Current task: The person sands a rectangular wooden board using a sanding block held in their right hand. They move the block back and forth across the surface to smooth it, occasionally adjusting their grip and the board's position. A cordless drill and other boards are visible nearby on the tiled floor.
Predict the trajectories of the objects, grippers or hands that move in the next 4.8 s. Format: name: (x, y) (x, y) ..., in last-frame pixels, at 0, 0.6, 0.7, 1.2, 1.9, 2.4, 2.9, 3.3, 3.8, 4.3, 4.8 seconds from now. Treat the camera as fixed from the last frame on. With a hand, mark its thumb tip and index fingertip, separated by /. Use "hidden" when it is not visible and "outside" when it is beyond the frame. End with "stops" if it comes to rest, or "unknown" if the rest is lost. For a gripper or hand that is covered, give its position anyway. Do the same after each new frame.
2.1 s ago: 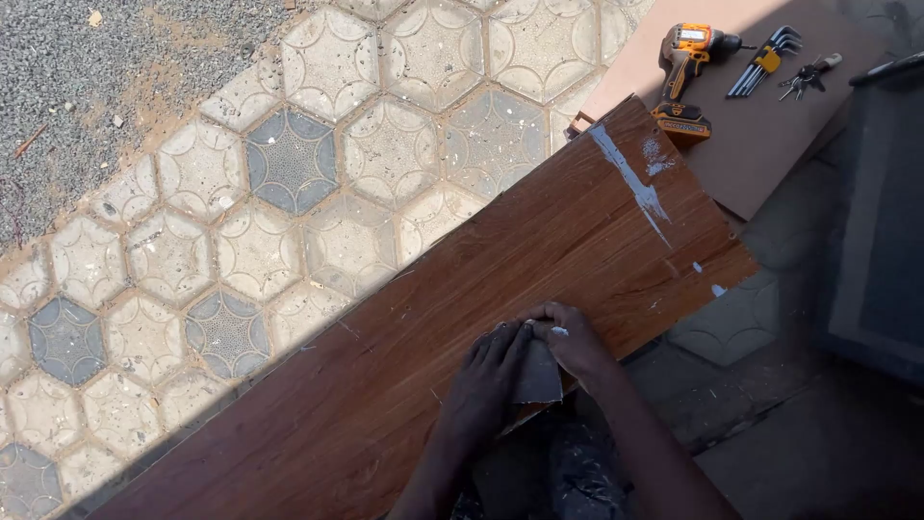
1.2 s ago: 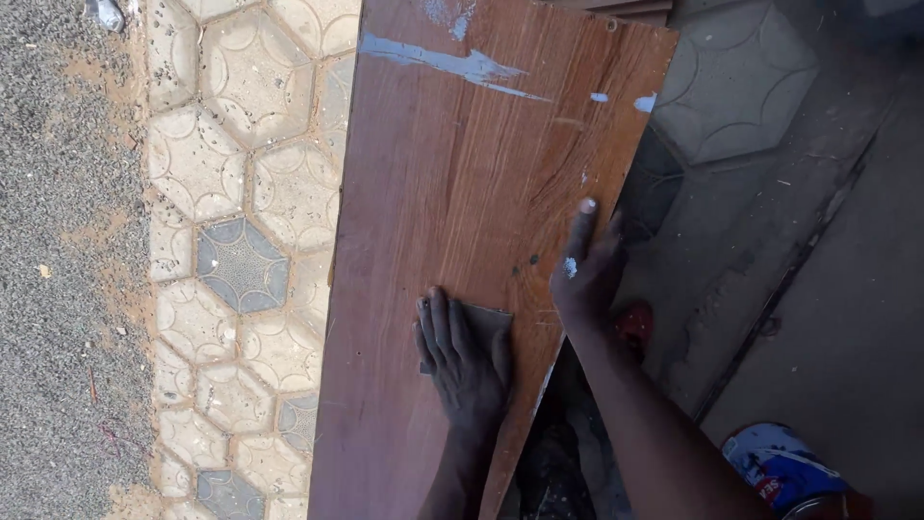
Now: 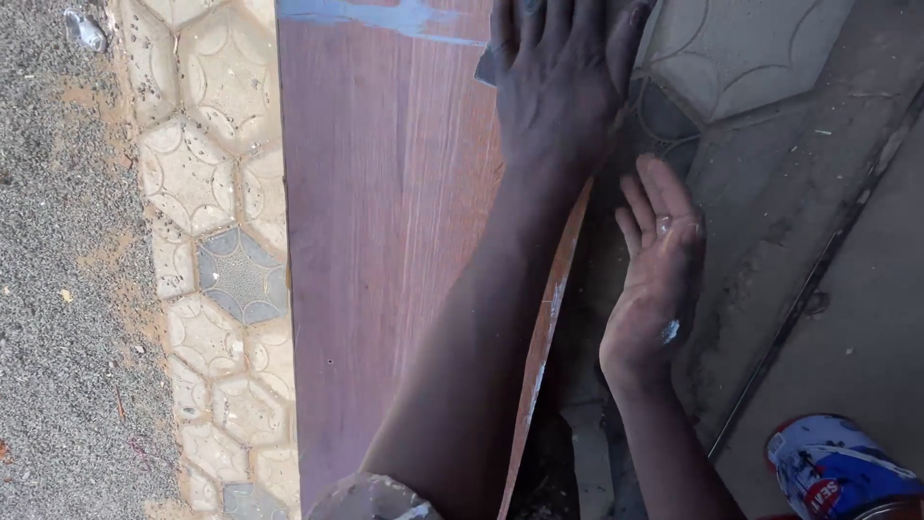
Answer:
dark square of sandpaper: (541, 51) (478, 410) (500, 310) (512, 334) (482, 339) outside outside outside (475, 56) (402, 218) outside
left hand: (643, 17)/outside (504, 373)/(473, 349) (512, 262)/(468, 240) (521, 297)/(486, 252) (424, 307)/(431, 272) (353, 238)/(308, 208) (355, 241)/(307, 208) (352, 245)/(307, 213) (357, 242)/(308, 210) (455, 239)/(437, 184) (362, 8)/outside
right hand: (694, 234)/(655, 168) (579, 103)/(575, 87) (588, 98)/(582, 94) (670, 248)/(603, 229) (446, 407)/(482, 301) (452, 37)/outside (462, 27)/outside outside (413, 94)/outside (448, 67)/outside outside

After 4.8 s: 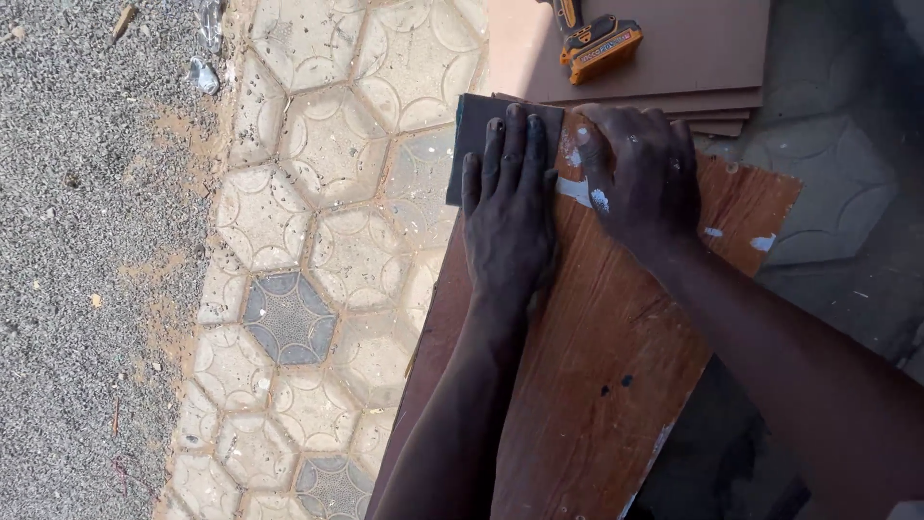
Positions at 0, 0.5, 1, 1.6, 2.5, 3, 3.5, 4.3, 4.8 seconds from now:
dark square of sandpaper: (502, 156) (492, 239) (489, 228) (488, 220) (441, 281) (487, 145) (473, 244) (448, 147) (475, 92)
left hand: (551, 173)/(537, 122) (526, 271)/(527, 218) (525, 254)/(520, 204) (522, 257)/(523, 205) (469, 321)/(468, 262) (517, 177)/(521, 117) (499, 162)/(444, 148) (444, 54)/(426, 31) (490, 44)/outside
right hand: (580, 128)/(583, 108) (589, 105)/(582, 90) (587, 105)/(579, 94) (591, 102)/(583, 91) (583, 114)/(576, 98) (590, 117)/(585, 96) (577, 110)/(580, 103) (562, 116)/(574, 107) (590, 116)/(586, 99)

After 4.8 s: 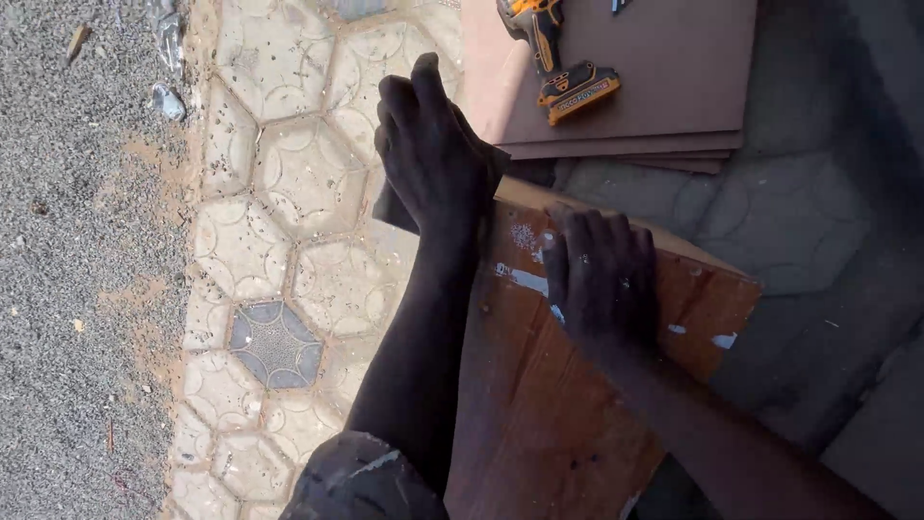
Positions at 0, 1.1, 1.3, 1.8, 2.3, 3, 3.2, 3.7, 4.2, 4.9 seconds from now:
dark square of sandpaper: (439, 188) (423, 357) (450, 193) (424, 289) (403, 393) (495, 181) (456, 367) (471, 361) (484, 303) (500, 366)
left hand: (453, 136)/(434, 70) (430, 266)/(412, 229) (451, 128)/(448, 105) (440, 233)/(440, 198) (405, 348)/(404, 317) (532, 93)/(511, 48) (481, 304)/(453, 277) (459, 302)/(452, 271) (498, 195)/(480, 146) (505, 322)/(487, 274)
right hand: (550, 236)/(549, 209) (559, 239)/(556, 207) (548, 240)/(546, 209) (551, 239)/(550, 206) (552, 236)/(553, 199) (584, 248)/(570, 193) (583, 243)/(555, 203) (597, 244)/(582, 188) (593, 245)/(579, 191) (617, 248)/(592, 194)

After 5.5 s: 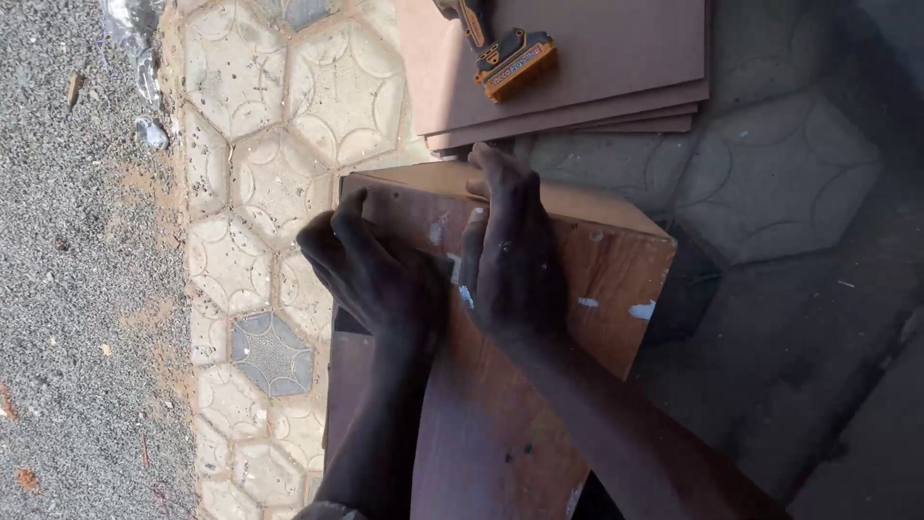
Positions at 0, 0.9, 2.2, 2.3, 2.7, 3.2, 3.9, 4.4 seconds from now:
dark square of sandpaper: (393, 296) (439, 268) (415, 275) (422, 170) (434, 171) (431, 174) (434, 395) (445, 413)
left hand: (374, 222)/(360, 194) (460, 209)/(436, 152) (410, 205)/(402, 162) (415, 82)/(417, 23) (451, 124)/(437, 98) (438, 128)/(430, 107) (425, 325)/(425, 307) (436, 340)/(436, 329)
right hand: (484, 210)/(476, 153) (534, 232)/(558, 226) (532, 227)/(556, 220) (533, 227)/(559, 224) (540, 232)/(552, 218) (538, 237)/(547, 215) (533, 238)/(542, 215) (536, 230)/(573, 214)

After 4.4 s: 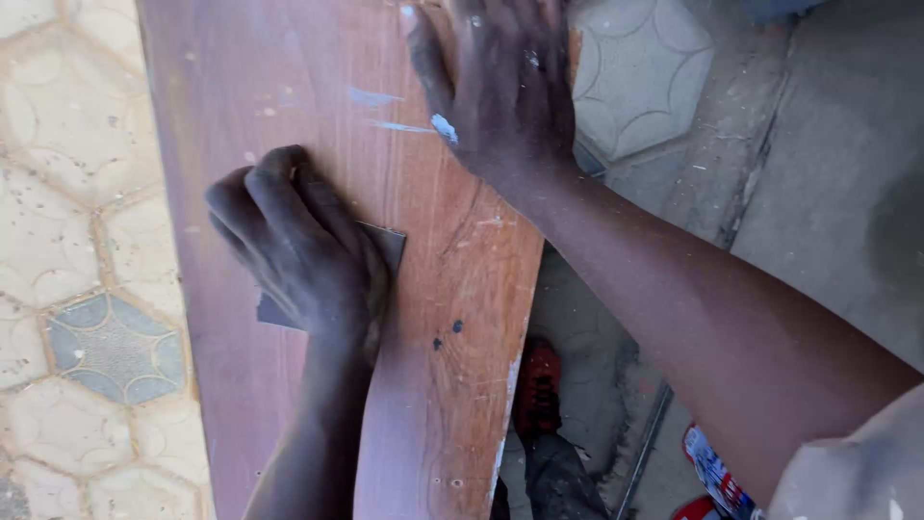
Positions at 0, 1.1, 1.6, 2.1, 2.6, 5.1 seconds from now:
dark square of sandpaper: (329, 274) (326, 173) (343, 46) (344, 68) (335, 219) (393, 427)
left hand: (298, 169)/(298, 163) (376, 225)/(366, 135) (404, 101)/outside (401, 129)/(386, 28) (380, 284)/(377, 194) (368, 455)/(328, 408)
right hand: (411, 24)/outside (430, 9)/outside (441, 11)/outside (431, 1)/(422, 5) outside (472, 186)/(501, 207)

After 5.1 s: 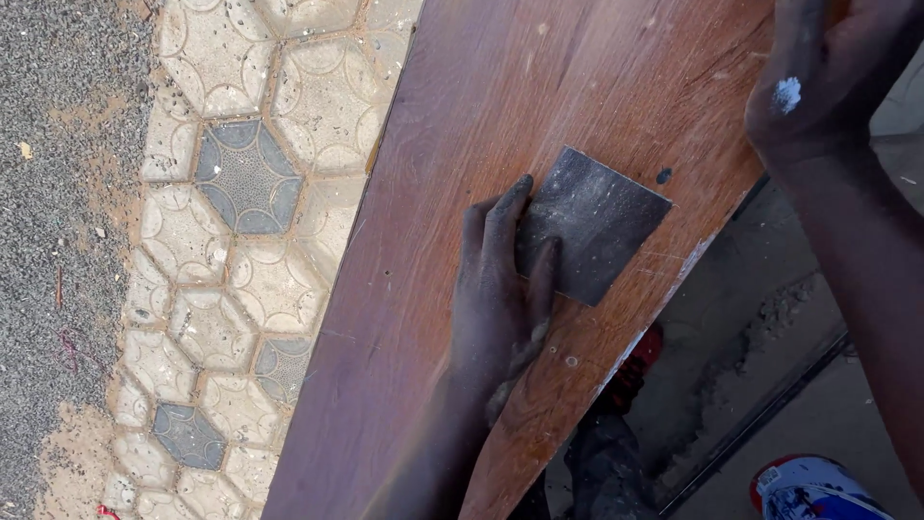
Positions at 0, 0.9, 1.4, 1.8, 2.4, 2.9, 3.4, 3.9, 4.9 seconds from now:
dark square of sandpaper: (589, 225) (620, 255) (677, 225) (676, 242) (675, 194) (584, 295) (665, 355) (540, 221) (609, 210)
left hand: (551, 245)/(526, 186) (470, 178)/(440, 134) (455, 174)/(421, 123) (457, 173)/(422, 122) (449, 174)/(417, 121) (444, 173)/(408, 121) (677, 451)/(678, 322) (536, 231)/(525, 119) (660, 178)/(582, 128)
right hand: outside/(825, 7) (554, 281)/(590, 209) (589, 236)/(655, 163) (588, 252)/(652, 185) (582, 183)/(664, 117) (587, 290)/(691, 238) (706, 362)/(725, 316) (733, 31)/outside outside

